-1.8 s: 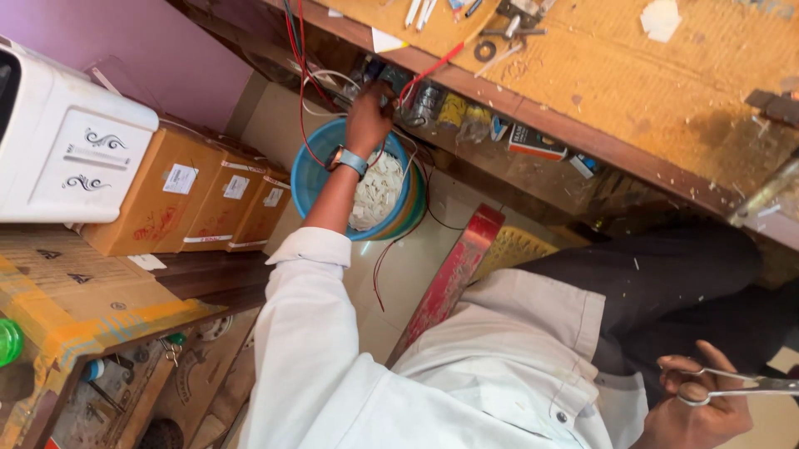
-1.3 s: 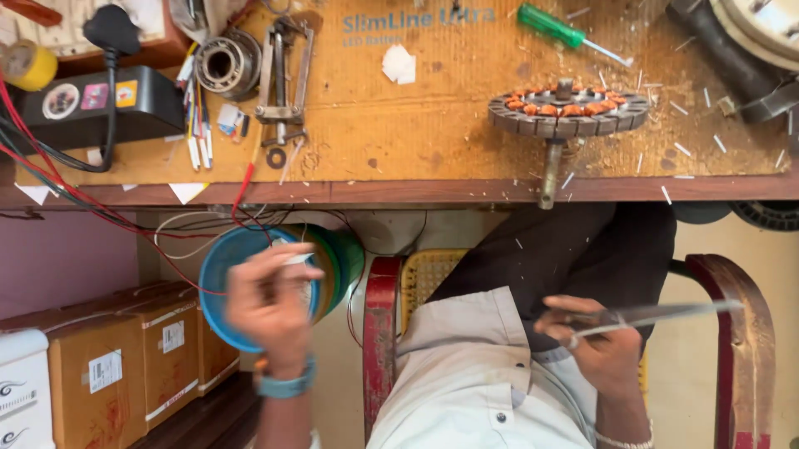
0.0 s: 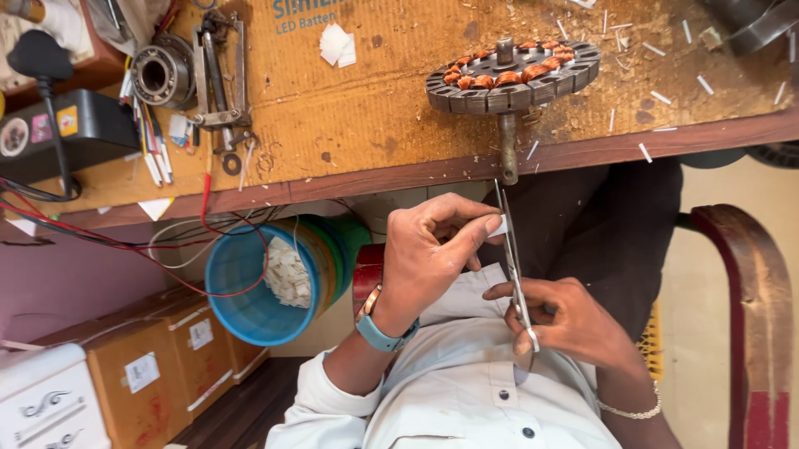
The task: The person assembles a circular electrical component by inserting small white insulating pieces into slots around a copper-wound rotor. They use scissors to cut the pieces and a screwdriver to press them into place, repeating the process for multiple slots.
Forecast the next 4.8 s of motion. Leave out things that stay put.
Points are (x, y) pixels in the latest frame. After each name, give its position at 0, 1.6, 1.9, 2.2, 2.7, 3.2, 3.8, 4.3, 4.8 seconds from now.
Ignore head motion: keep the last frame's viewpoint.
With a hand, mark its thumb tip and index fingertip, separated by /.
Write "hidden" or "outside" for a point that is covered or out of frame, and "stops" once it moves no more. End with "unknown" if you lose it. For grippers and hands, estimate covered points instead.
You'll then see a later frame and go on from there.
steel scissors: (514, 272) hidden hidden hidden hidden (622, 50) stops
small white insulating piece: (498, 226) hidden hidden hidden hidden (379, 262) (507, 229) (503, 236) (500, 219)
left hand: (491, 218)/(495, 214) (196, 205)/(172, 196) (218, 199)/(216, 200) (208, 200)/(211, 210) (144, 217)/(125, 215) (366, 258)/(359, 248) (497, 234)/(495, 228) (490, 238)/(494, 233) (491, 223)/(485, 216)
right hand: (507, 351)/(490, 302) (504, 174)/(495, 141) unknown

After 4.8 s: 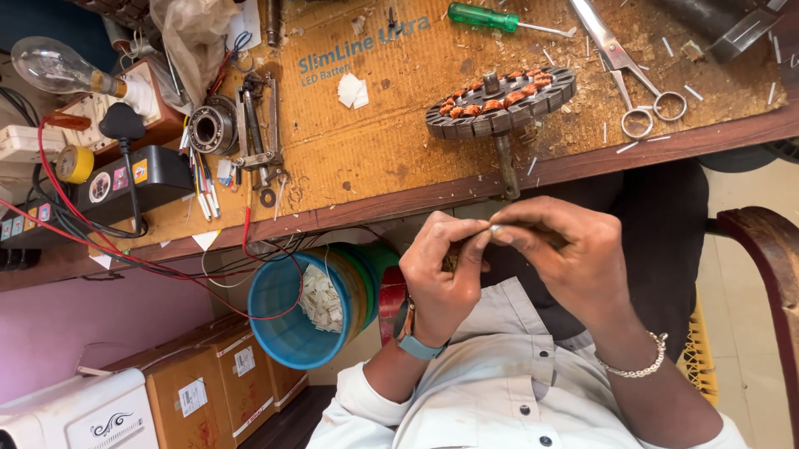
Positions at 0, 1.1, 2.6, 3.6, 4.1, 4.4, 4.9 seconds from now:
small white insulating piece: (494, 228) (498, 231) (507, 225) (494, 228) (514, 253) (504, 265) (492, 278)
left hand: (485, 233)/(479, 227) (491, 240)/(487, 232) (497, 232)/(492, 228) (488, 230)/(475, 229) (499, 271)/(502, 246) (496, 270)/(493, 249) (484, 277)/(482, 257)
right hand: (499, 231)/(503, 218) (503, 237)/(512, 228) (510, 223)/(510, 216) (499, 235)/(495, 225) (522, 250)/(518, 248) (512, 259)/(510, 256) (502, 273)/(502, 271)

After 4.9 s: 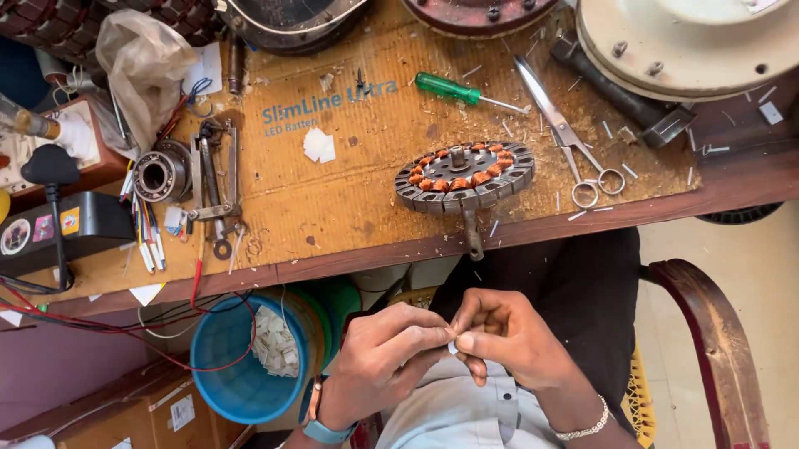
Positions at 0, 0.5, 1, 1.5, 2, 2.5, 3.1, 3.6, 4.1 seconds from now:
copper-wound rotor with shaft: (464, 176) (464, 176) (482, 169) (478, 160) (476, 159) (477, 157) (476, 164) (475, 168) (497, 182)
small white insulating piece: (453, 345) (504, 324) (601, 258) (502, 192) (494, 198) (511, 169) (499, 180) (491, 177) (508, 193)
left hand: (446, 348)/(444, 330) (470, 337)/(473, 309) (468, 194)/(491, 137) (489, 181)/(495, 130) (481, 170)/(492, 129) (490, 173)/(497, 137) (488, 190)/(501, 144) (471, 194)/(489, 142) (488, 207)/(504, 151)
right hand: (462, 337)/(462, 333) (507, 316)/(506, 309) (604, 260)/(619, 261) (509, 190)/(524, 197) (499, 187)/(518, 186) (517, 168)/(535, 169) (517, 184)/(515, 169) (507, 185)/(510, 169) (530, 203)/(520, 190)

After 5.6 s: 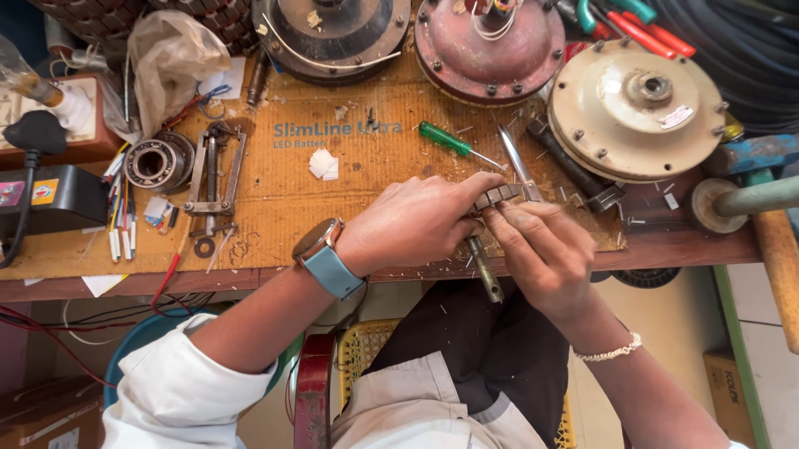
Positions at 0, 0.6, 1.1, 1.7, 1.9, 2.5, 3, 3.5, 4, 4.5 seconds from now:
copper-wound rotor with shaft: (484, 200) (464, 230) (465, 234) (460, 232) (458, 232) (458, 222) (454, 187) (463, 167) (473, 171) (466, 171)
left hand: (472, 226)/(500, 173) (477, 262)/(472, 196) (473, 253)/(459, 219) (457, 263)/(464, 227) (453, 265)/(460, 229) (462, 248)/(455, 217) (458, 223)/(458, 188) (474, 196)/(471, 170) (470, 191)/(476, 164) (460, 188)/(467, 168)
right hand: (504, 226)/(493, 208) (478, 245)/(490, 205) (476, 247)/(489, 208) (475, 252)/(484, 223) (473, 247)/(482, 226) (473, 238)/(487, 215) (486, 202)/(493, 176) (488, 188)/(490, 152) (501, 185)/(502, 149) (488, 195)/(497, 157)

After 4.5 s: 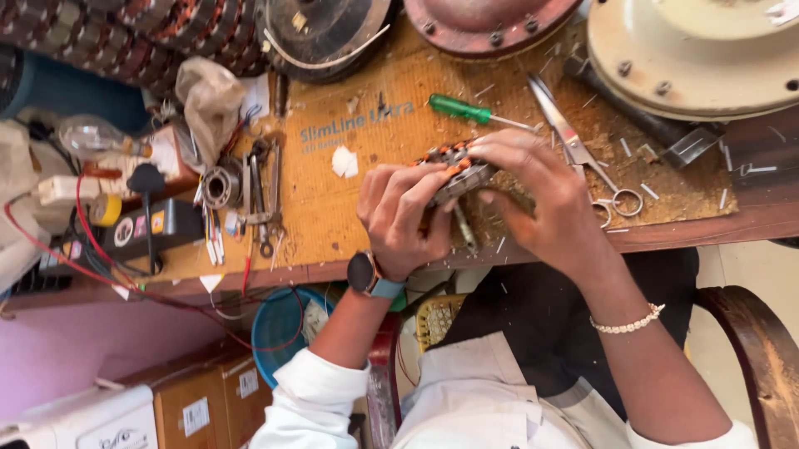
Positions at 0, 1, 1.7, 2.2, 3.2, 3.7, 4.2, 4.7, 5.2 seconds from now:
copper-wound rotor with shaft: (452, 175) (435, 177) (438, 173) (438, 174) (446, 178) (449, 183) (452, 181) (460, 181) (454, 184)
green-handled screwdriver: (477, 114) (524, 77) (570, 231) (550, 242) (558, 234) (572, 209) (591, 208) (569, 232) (549, 248)
left hand: (450, 193)/(444, 175) (442, 212)/(429, 170) (443, 210)/(433, 171) (460, 197)/(440, 166) (469, 197)/(460, 166) (472, 197)/(466, 167) (453, 203)/(471, 146) (457, 191)/(488, 154) (453, 194)/(475, 142)
right hand: (486, 196)/(484, 155) (517, 114)/(514, 74) (508, 222)/(543, 206) (478, 230)/(498, 214) (485, 224)/(508, 214) (515, 212)/(541, 192) (531, 219)/(557, 199) (499, 226)/(522, 212) (485, 238)/(513, 226)

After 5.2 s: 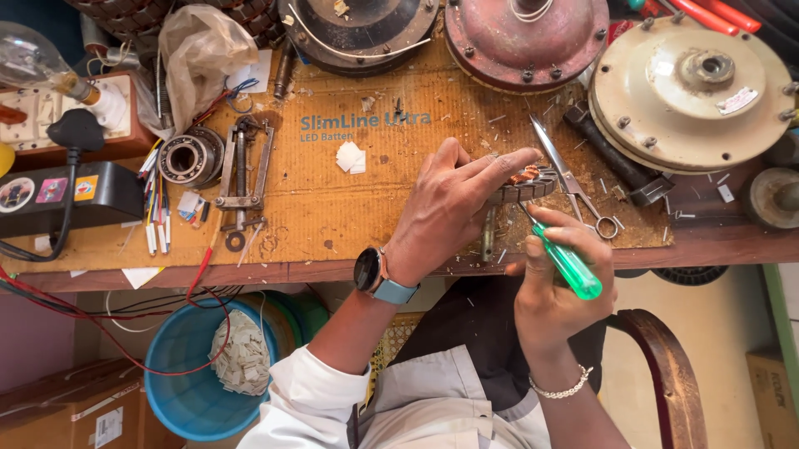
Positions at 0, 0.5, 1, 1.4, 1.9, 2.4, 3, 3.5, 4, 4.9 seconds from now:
steel scissors: (569, 182) (569, 182) (569, 182) (569, 182) (569, 182) (569, 182) (569, 182) (569, 182) (572, 177) (656, 330)
copper-wound rotor with shaft: (506, 185) (505, 184) (502, 183) (488, 180) (485, 189) (489, 187) (489, 190) (485, 180) stops
green-handled screwdriver: (562, 256) (578, 233) (638, 248) (484, 144) stops
small white insulating piece: hidden hidden hidden hidden hidden hidden hidden hidden (338, 222) (431, 288)
left hand: (487, 198)/(535, 148) (490, 196)/(527, 161) (489, 213)/(520, 167) (467, 224)/(502, 166) (481, 218)/(492, 155) (459, 214)/(483, 163) (465, 203)/(487, 155) (422, 196)/(395, 141) (369, 268)/(344, 227) (427, 292)/(427, 271)
right hand: (533, 236)/(558, 227) (542, 228)/(564, 212) (585, 228)/(606, 210) (574, 148)/(588, 116) (514, 207)/(508, 154) (516, 203)/(496, 151) (525, 209)/(495, 146) (582, 225)/(585, 199) (599, 238)/(595, 244) (604, 325)/(616, 295)

